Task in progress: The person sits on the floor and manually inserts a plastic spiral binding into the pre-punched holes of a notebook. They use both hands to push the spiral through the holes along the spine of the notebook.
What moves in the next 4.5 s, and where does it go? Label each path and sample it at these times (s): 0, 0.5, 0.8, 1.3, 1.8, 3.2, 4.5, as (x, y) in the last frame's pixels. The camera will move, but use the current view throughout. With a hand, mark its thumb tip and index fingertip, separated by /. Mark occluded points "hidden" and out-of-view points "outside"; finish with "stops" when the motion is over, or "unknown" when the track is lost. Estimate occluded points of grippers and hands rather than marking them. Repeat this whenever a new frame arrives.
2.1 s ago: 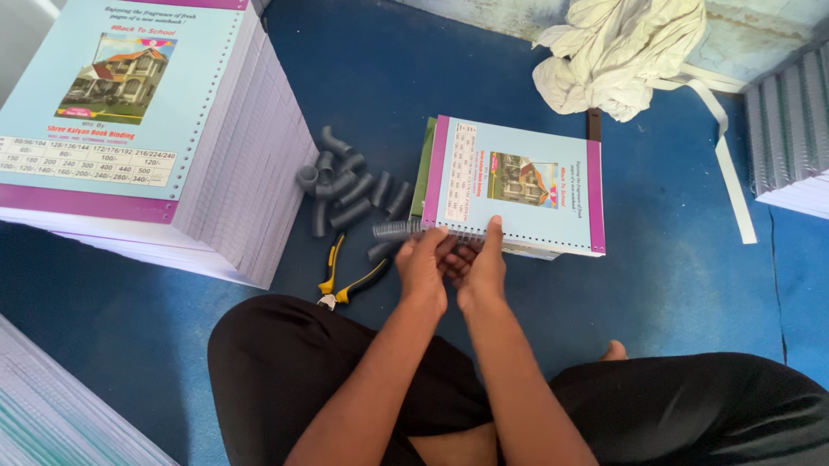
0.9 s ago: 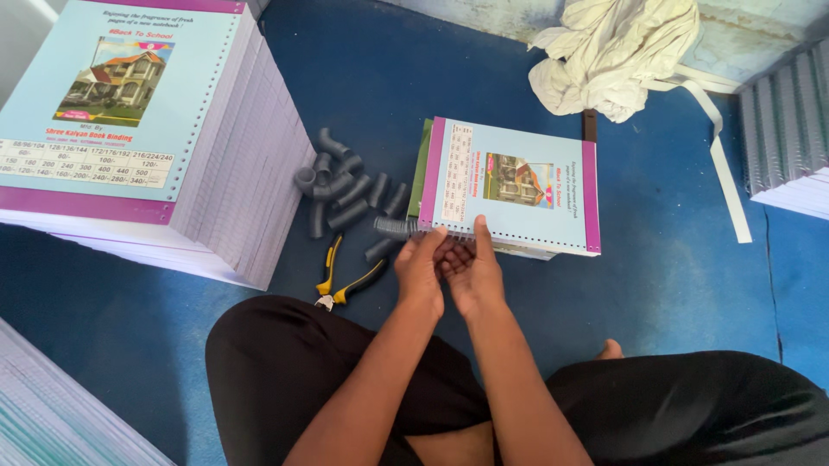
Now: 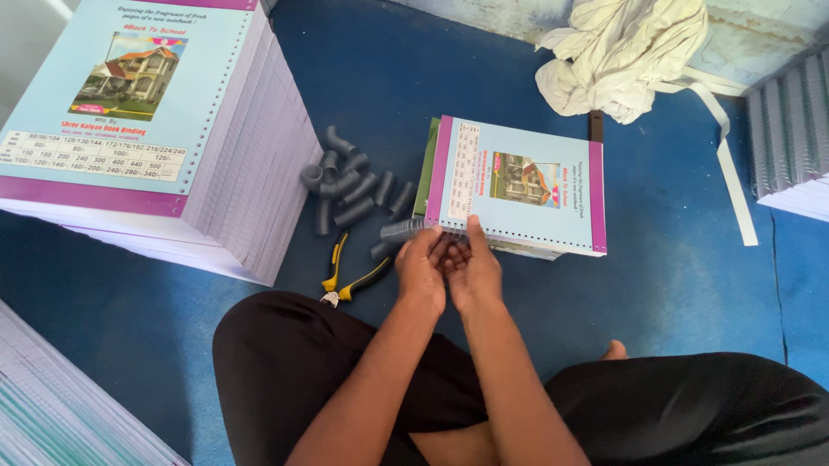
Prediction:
right hand: (476, 221)/(463, 231) (469, 230)/(457, 233) (481, 233)/(470, 237) (491, 224)/(470, 233) (501, 231)/(481, 231) (487, 231)/(481, 234) (477, 225)/(473, 228)

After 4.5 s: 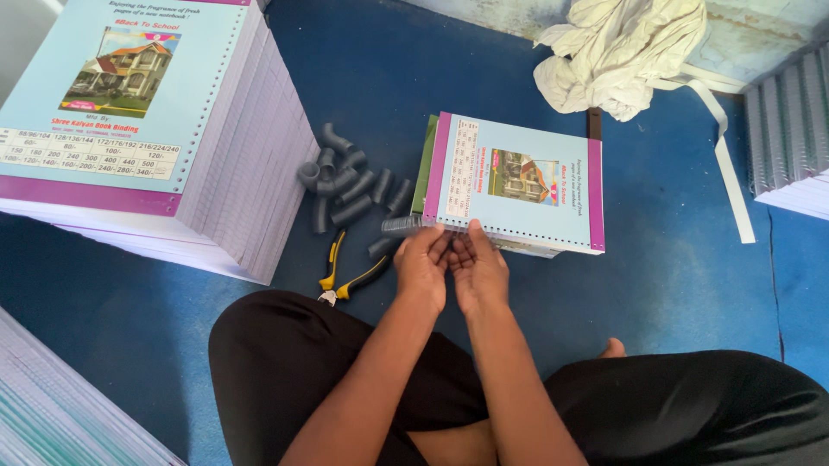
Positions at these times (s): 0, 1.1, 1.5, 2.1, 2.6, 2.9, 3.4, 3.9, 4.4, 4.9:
left hand: (436, 228)/(434, 224) (427, 214)/(436, 222) (427, 222)/(430, 224) (438, 218)/(438, 225) (438, 212)/(442, 223) (439, 214)/(445, 224) (443, 228)/(439, 228) (436, 211)/(446, 220) (440, 230)/(437, 224) (442, 213)/(447, 224)
right hand: (475, 224)/(471, 228) (504, 232)/(478, 231) (504, 229)/(480, 232) (510, 228)/(483, 230) (501, 231)/(486, 229) (505, 229)/(485, 230) (513, 218)/(478, 229) (479, 231)/(477, 227) (487, 210)/(472, 234) (481, 231)/(478, 224)

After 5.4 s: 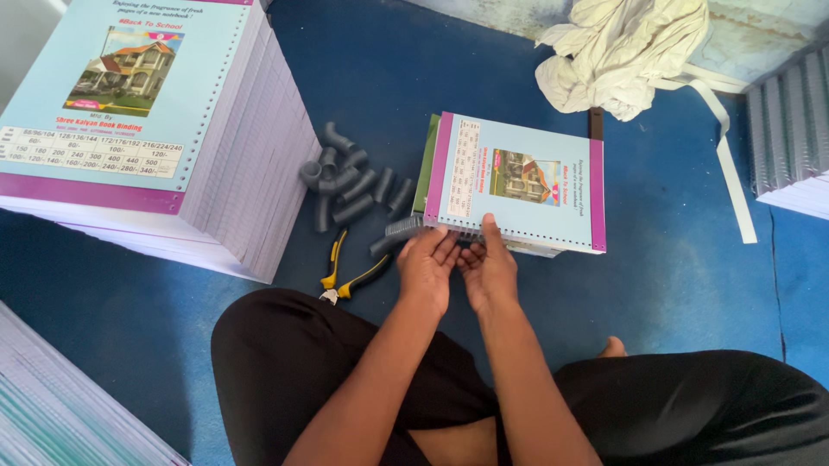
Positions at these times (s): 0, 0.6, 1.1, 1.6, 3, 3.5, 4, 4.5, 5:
right hand: (491, 220)/(478, 233) (510, 230)/(486, 231) (516, 226)/(491, 236) (517, 225)/(495, 232) (492, 215)/(480, 238) (485, 241)/(483, 226) (484, 227)/(477, 239) (491, 220)/(473, 234) (488, 230)/(478, 241)

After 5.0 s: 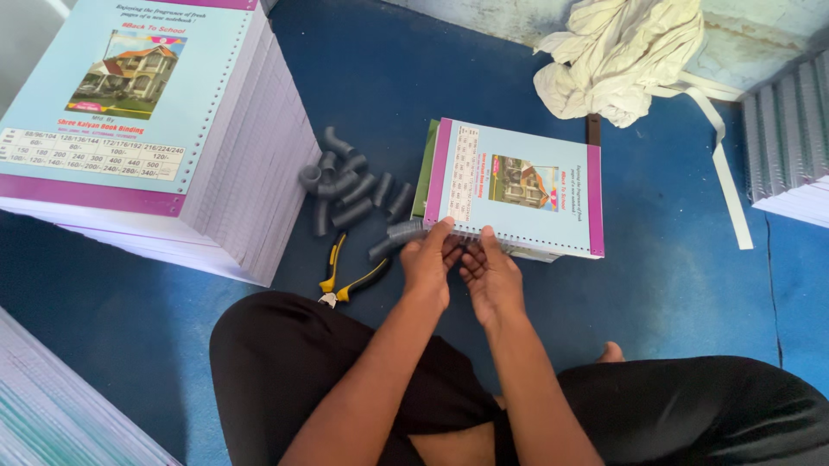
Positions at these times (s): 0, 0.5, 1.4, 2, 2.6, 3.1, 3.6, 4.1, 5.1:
left hand: (448, 222)/(449, 225) (431, 213)/(433, 222) (440, 221)/(442, 224) (442, 219)/(440, 228) (451, 226)/(446, 224) (452, 221)/(447, 233) (444, 230)/(439, 224) (446, 219)/(439, 231) (447, 227)/(443, 229)
right hand: (488, 231)/(478, 242) (505, 237)/(482, 239) (519, 223)/(489, 252) (505, 235)/(491, 233) (518, 223)/(490, 237) (495, 234)/(487, 230) (494, 225)/(486, 235) (487, 231)/(480, 228) (496, 223)/(476, 231)

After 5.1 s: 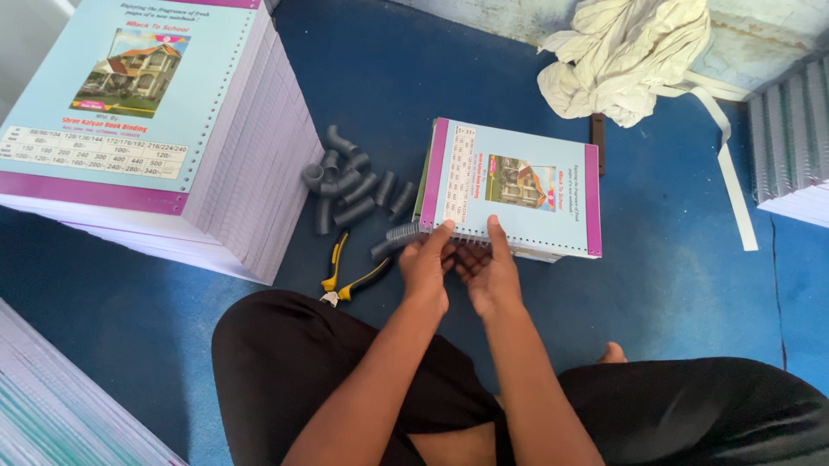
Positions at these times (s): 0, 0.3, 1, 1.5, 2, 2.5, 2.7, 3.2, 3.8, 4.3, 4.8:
left hand: (448, 227)/(444, 230) (441, 215)/(445, 223) (448, 223)/(442, 233) (447, 222)/(443, 235) (448, 223)/(446, 230) (444, 228)/(444, 226) (441, 225)/(439, 227) (446, 221)/(440, 229) (443, 232)/(437, 223) (447, 220)/(441, 230) (429, 227)/(431, 224)
right hand: (497, 224)/(478, 232) (482, 236)/(483, 230) (511, 231)/(492, 235) (523, 236)/(501, 238) (525, 229)/(500, 241) (516, 234)/(503, 234) (515, 232)/(498, 239) (500, 233)/(492, 229) (489, 229)/(489, 238) (485, 237)/(480, 229) (481, 229)/(480, 235)

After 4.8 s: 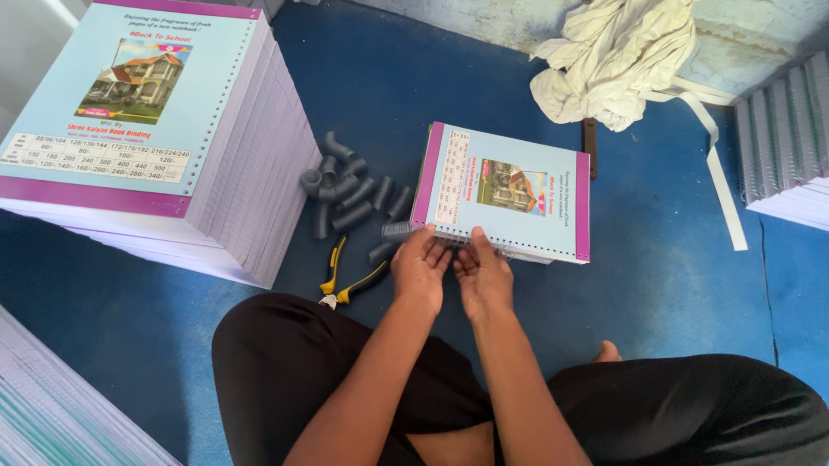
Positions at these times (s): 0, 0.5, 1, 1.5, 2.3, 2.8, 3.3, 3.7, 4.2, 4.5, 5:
right hand: (478, 231)/(477, 238) (483, 236)/(474, 232) (483, 233)/(476, 243) (512, 246)/(493, 241) (515, 241)/(496, 240) (523, 231)/(492, 244) (513, 243)/(502, 241) (522, 231)/(499, 247) (483, 250)/(488, 234) (487, 241)/(486, 241) (498, 227)/(474, 234)

